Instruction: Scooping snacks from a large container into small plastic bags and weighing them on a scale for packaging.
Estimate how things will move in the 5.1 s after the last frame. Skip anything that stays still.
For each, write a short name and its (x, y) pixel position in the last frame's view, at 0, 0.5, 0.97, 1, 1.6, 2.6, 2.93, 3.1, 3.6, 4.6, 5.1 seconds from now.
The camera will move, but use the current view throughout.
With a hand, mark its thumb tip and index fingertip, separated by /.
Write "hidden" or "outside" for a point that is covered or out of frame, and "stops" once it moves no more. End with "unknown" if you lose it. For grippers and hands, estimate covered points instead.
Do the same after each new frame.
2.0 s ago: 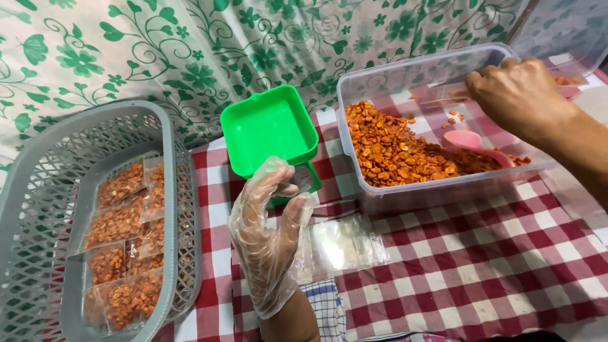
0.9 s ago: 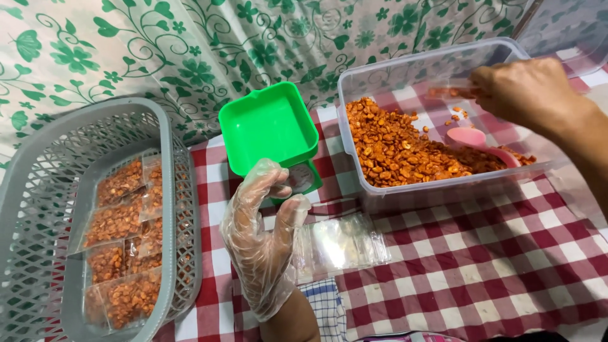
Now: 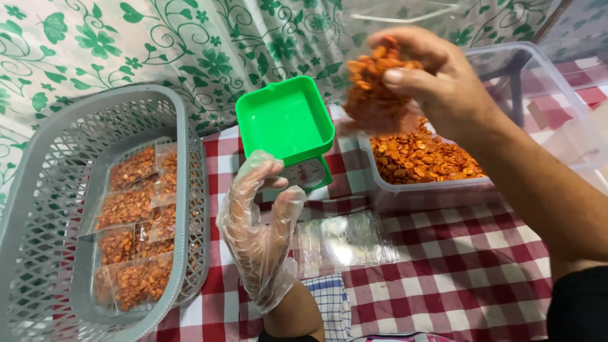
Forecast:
clear zip bag of orange snacks: (382, 84) (284, 108) (290, 144) (290, 144) (291, 146) (299, 97) (352, 195) (363, 206) (367, 206) (387, 206) (383, 207)
left hand: (293, 191)/(274, 168) (268, 197)/(253, 176) (268, 198)/(251, 177) (269, 198)/(251, 177) (271, 198)/(253, 174) (271, 194)/(251, 171) (320, 208)/(303, 163) (362, 203)/(351, 190) (359, 187)/(351, 179) (367, 181)/(365, 181) (374, 185)/(369, 190)
right hand: (392, 77)/(375, 48) (289, 130)/(271, 106) (300, 158)/(276, 130) (301, 160)/(277, 131) (318, 163)/(287, 126) (313, 106)/(296, 77) (369, 188)/(351, 171) (376, 203)/(358, 183) (401, 186)/(386, 174) (406, 175)/(400, 185) (400, 181)/(395, 179)

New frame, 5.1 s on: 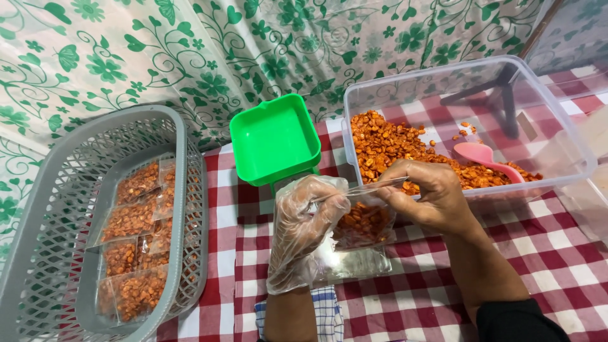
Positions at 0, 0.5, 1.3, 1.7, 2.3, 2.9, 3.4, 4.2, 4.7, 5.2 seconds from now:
clear zip bag of orange snacks: (364, 216) (376, 206) (365, 203) (369, 208) (367, 211) (366, 211) (365, 212) (360, 212) (363, 218) (342, 205)
left hand: (354, 194)/(349, 200) (358, 190)/(355, 186) (348, 186)/(345, 187) (361, 191)/(361, 194) (369, 193)/(364, 199) (368, 188)/(363, 195) (362, 182)/(361, 193) (361, 187)/(357, 191) (365, 193)/(366, 199) (315, 179)/(314, 187)
right hand: (381, 190)/(377, 189) (389, 184)/(389, 187) (378, 186)/(379, 188) (371, 196)/(366, 190) (370, 195)/(367, 195) (371, 191)/(367, 190) (368, 191)/(365, 186) (366, 195)/(363, 190) (368, 203)/(365, 198) (379, 188)/(372, 187)

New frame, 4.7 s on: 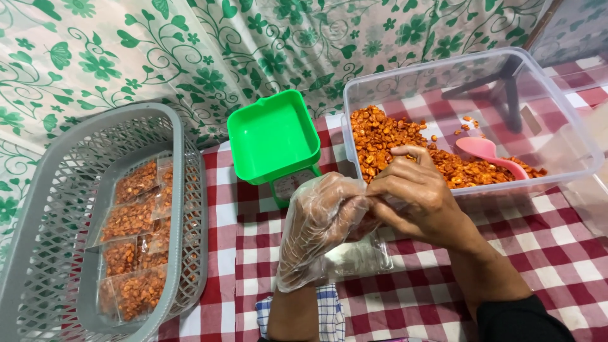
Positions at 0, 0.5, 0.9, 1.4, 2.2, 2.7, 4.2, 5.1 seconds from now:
clear zip bag of orange snacks: (364, 217) (342, 203) (360, 186) (367, 173) (342, 163) (375, 177) (365, 178) (376, 182)
left hand: (366, 192)/(367, 198) (315, 177)/(314, 185) (374, 209)/(358, 157) (365, 217)/(343, 151) (324, 196)/(298, 139) (356, 231)/(315, 138) (368, 200)/(324, 140) (314, 185)/(333, 151)
right hand: (369, 201)/(365, 196) (380, 186)/(373, 184) (400, 163)/(395, 161) (416, 140)/(408, 138) (383, 165)/(386, 146) (383, 190)/(387, 150) (381, 167)/(386, 112) (379, 190)/(374, 163)

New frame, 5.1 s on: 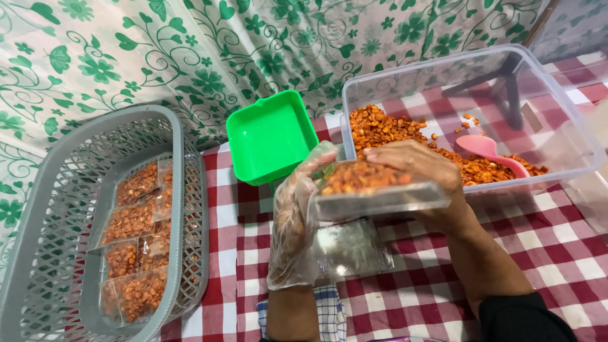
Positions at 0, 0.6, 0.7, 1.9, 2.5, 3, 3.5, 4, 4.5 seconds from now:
clear zip bag of orange snacks: (372, 182) (349, 150) (346, 148) (343, 149) (349, 167) (376, 160) (390, 156) (360, 206) (287, 300)
left hand: (310, 186)/(329, 152) (367, 199)/(330, 139) (362, 197)/(326, 138) (347, 195)/(317, 141) (358, 197)/(327, 143) (369, 200)/(370, 151) (397, 208)/(390, 153) (381, 256)/(346, 166) outside/(262, 263)
right hand: (375, 190)/(370, 163) (363, 187)/(360, 157) (363, 198)/(363, 155) (365, 184)/(361, 144) (393, 173)/(380, 152) (423, 161)/(408, 142) (430, 147)/(418, 132) (389, 191)/(379, 138) (315, 250)/(304, 228)

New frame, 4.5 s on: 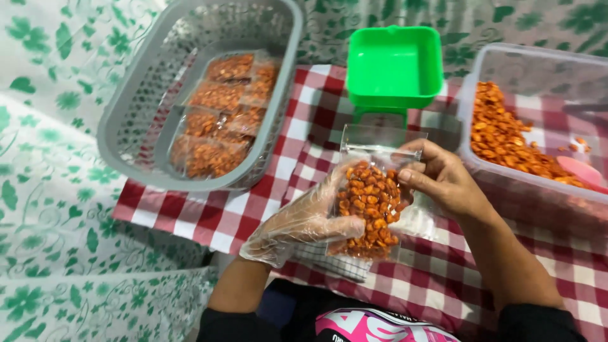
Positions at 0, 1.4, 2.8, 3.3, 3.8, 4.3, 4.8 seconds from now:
clear zip bag of orange snacks: (371, 198) (218, 148) (221, 143) stops
clear plastic zip bag: hidden hidden (417, 201) (433, 193) (460, 176) (518, 153) (528, 149)
left hand: (369, 233)/(369, 154) (206, 146)/(185, 113) (395, 212)/(412, 160) (417, 216)/(437, 153) (466, 217)/(467, 126) (523, 194)/(564, 104) (535, 179)/(542, 110)
right hand: (401, 175)/(396, 153) (296, 149)/(285, 136) (428, 188)/(427, 189) (435, 161)/(429, 152) (495, 153)/(483, 137) (552, 154)/(553, 134) (566, 142)/(560, 131)

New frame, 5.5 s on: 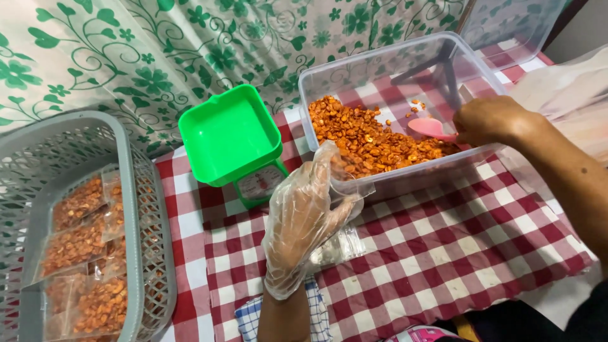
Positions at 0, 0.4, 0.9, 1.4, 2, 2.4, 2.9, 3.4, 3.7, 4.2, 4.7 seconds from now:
pink plastic scoop: (434, 129) (426, 128) (401, 118) (401, 118) (394, 115) (402, 98) (376, 142) (371, 147) (405, 91) (384, 113) (390, 100)
left hand: (358, 194)/(333, 145) (351, 199)/(331, 146) (352, 198)/(328, 147) (351, 199)/(327, 149) (357, 199)/(326, 148) (356, 199)/(319, 145) (357, 196)/(314, 144) (356, 195)/(322, 143) (357, 194)/(320, 143) (354, 195)/(318, 144) (354, 195)/(316, 141)
right hand: (458, 136)/(472, 138) (450, 142)/(447, 137) (434, 109)/(429, 114) (427, 113)/(425, 114) (431, 112)/(425, 115) (450, 101)/(444, 101) (438, 131)/(423, 124) (431, 154)/(426, 132) (449, 76)/(447, 87) (414, 106)/(406, 114) (426, 95)/(417, 96)

